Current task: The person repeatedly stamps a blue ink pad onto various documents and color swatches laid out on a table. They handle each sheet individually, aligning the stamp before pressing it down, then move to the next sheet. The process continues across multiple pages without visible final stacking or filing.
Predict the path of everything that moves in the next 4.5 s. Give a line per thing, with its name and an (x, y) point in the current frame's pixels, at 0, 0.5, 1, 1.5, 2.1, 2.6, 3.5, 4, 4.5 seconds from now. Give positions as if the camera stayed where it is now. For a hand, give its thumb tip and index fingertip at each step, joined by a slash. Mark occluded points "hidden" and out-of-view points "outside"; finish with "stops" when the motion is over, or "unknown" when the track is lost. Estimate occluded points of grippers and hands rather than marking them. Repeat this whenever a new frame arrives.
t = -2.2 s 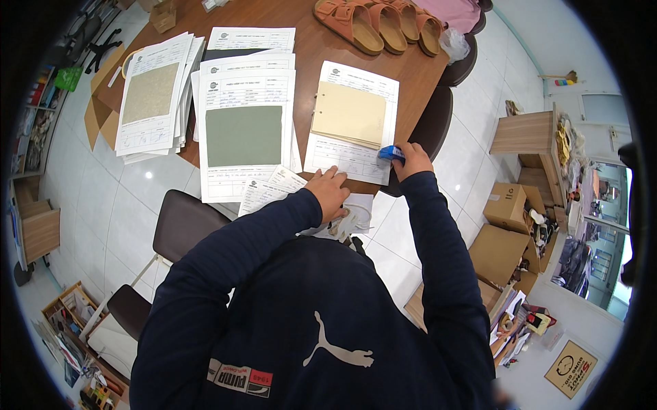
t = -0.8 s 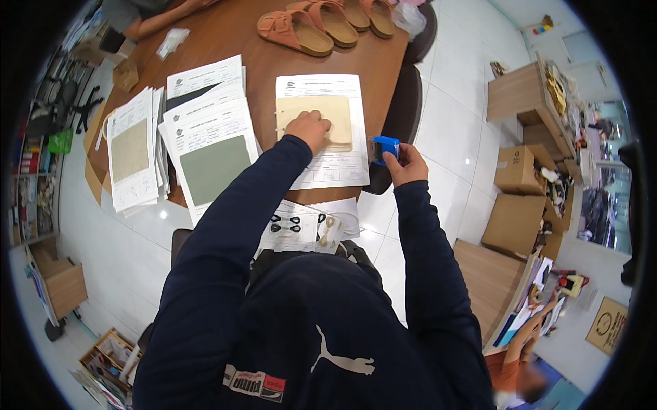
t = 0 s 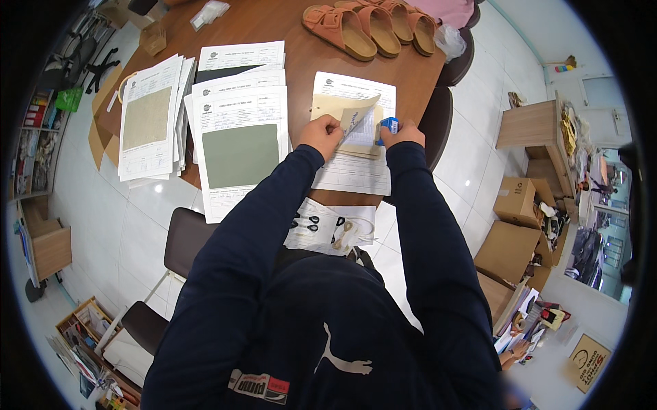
blue self-inking stamp: (388, 129) (398, 132) (416, 155) (390, 134) (388, 133) (418, 155) (391, 132) (412, 145) (411, 141)
form with cream swatches: (351, 131) (352, 131) (349, 133) (350, 131) (352, 132) (350, 132) (352, 130) (352, 132) (371, 117)
left hand: (340, 129)/(336, 129) (349, 128)/(347, 128) (354, 149)/(354, 143) (341, 131)/(339, 127) (349, 135)/(347, 133) (354, 151)/(353, 145) (350, 140)/(349, 136) (335, 137)/(331, 124) (348, 113)/(341, 103)
right hand: (384, 129)/(399, 131) (400, 132)/(410, 137) (420, 155)/(424, 160) (389, 135)/(401, 137) (387, 132)/(399, 138) (420, 154)/(425, 161) (389, 131)/(400, 138) (421, 144)/(413, 150) (422, 139)/(412, 139)

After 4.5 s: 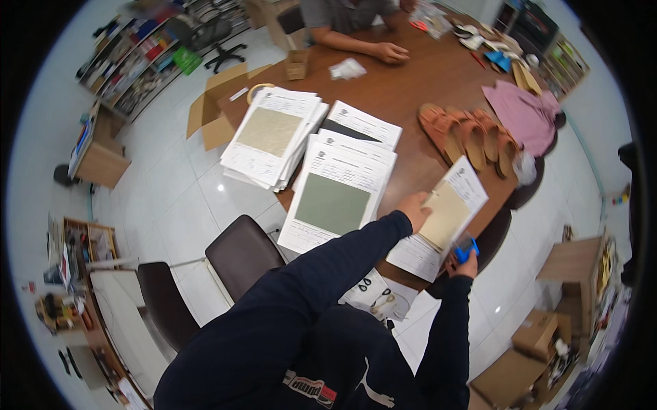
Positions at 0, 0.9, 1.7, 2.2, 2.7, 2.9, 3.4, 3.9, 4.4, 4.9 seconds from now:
blue self-inking stamp: (465, 249) (413, 237) (403, 264) (469, 265) (458, 245) (457, 244) (458, 241) (453, 241) (459, 243) (456, 247)
form with cream swatches: (443, 218) (261, 129) stops
form with green swatch: (333, 203) (333, 203) (331, 157) (427, 220) (424, 228) stops
left hand: (428, 208)/(426, 198) (281, 148)/(277, 150) (294, 156)/(288, 149) (405, 205)/(405, 195) (399, 217)/(401, 195) (400, 218)/(402, 196) stops
right hand: (475, 250)/(467, 248) (422, 234)/(408, 233) (415, 255)/(406, 257) (475, 265)/(474, 269) (456, 244)/(466, 250) (455, 242)/(465, 249) (456, 244)/(466, 242) (455, 248)/(461, 236) (458, 245)/(468, 243) (455, 245)/(465, 253)

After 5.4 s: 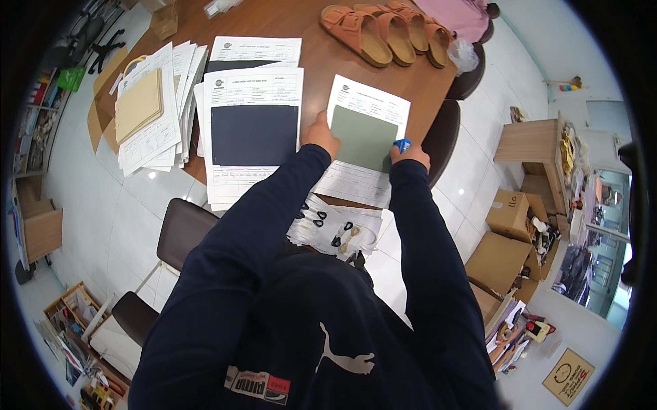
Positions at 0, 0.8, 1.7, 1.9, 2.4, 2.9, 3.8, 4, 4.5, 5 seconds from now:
blue self-inking stamp: (401, 147) (420, 181) (396, 157) (394, 154) (433, 165) (411, 179) (390, 179) (373, 169) (352, 132) (396, 153)
form with green swatch: (363, 139) (360, 129) (359, 136) (361, 136) (369, 127) (144, 69) (141, 100) stops
form with navy swatch: (255, 135) (255, 135) (255, 135) (255, 135) (255, 135) (255, 135) (248, 136) (260, 142) (241, 90) (343, 125)
left hand: (335, 139)/(325, 113) (328, 128)/(326, 115) (329, 135)/(322, 122) (328, 136)/(323, 121) (338, 125)/(334, 110) (110, 105)/(104, 95) (234, 135)/(214, 120) (238, 134)/(215, 122) (207, 80)/(205, 69) (324, 101)/(332, 96)
right hand: (396, 149)/(410, 152) (421, 185)/(426, 185) (393, 155)/(410, 159) (390, 155)/(408, 157) (436, 161)/(441, 173) (416, 179)/(418, 181) (394, 178)/(396, 182) (382, 168)/(371, 166) (369, 128)/(353, 121) (418, 152)/(394, 136)

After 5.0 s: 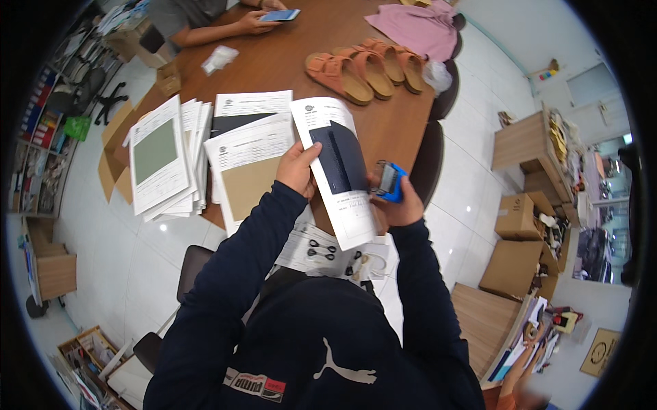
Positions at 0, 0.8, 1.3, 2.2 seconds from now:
blue self-inking stamp: (388, 181) (430, 182) (397, 197) (363, 191)
left hand: (318, 145)/(324, 139) (318, 159)/(312, 146) (346, 193)/(348, 171) (335, 188)/(339, 174)
right hand: (407, 176)/(384, 166) (444, 183)/(421, 169) (411, 192)/(394, 191) (368, 197)/(367, 183)

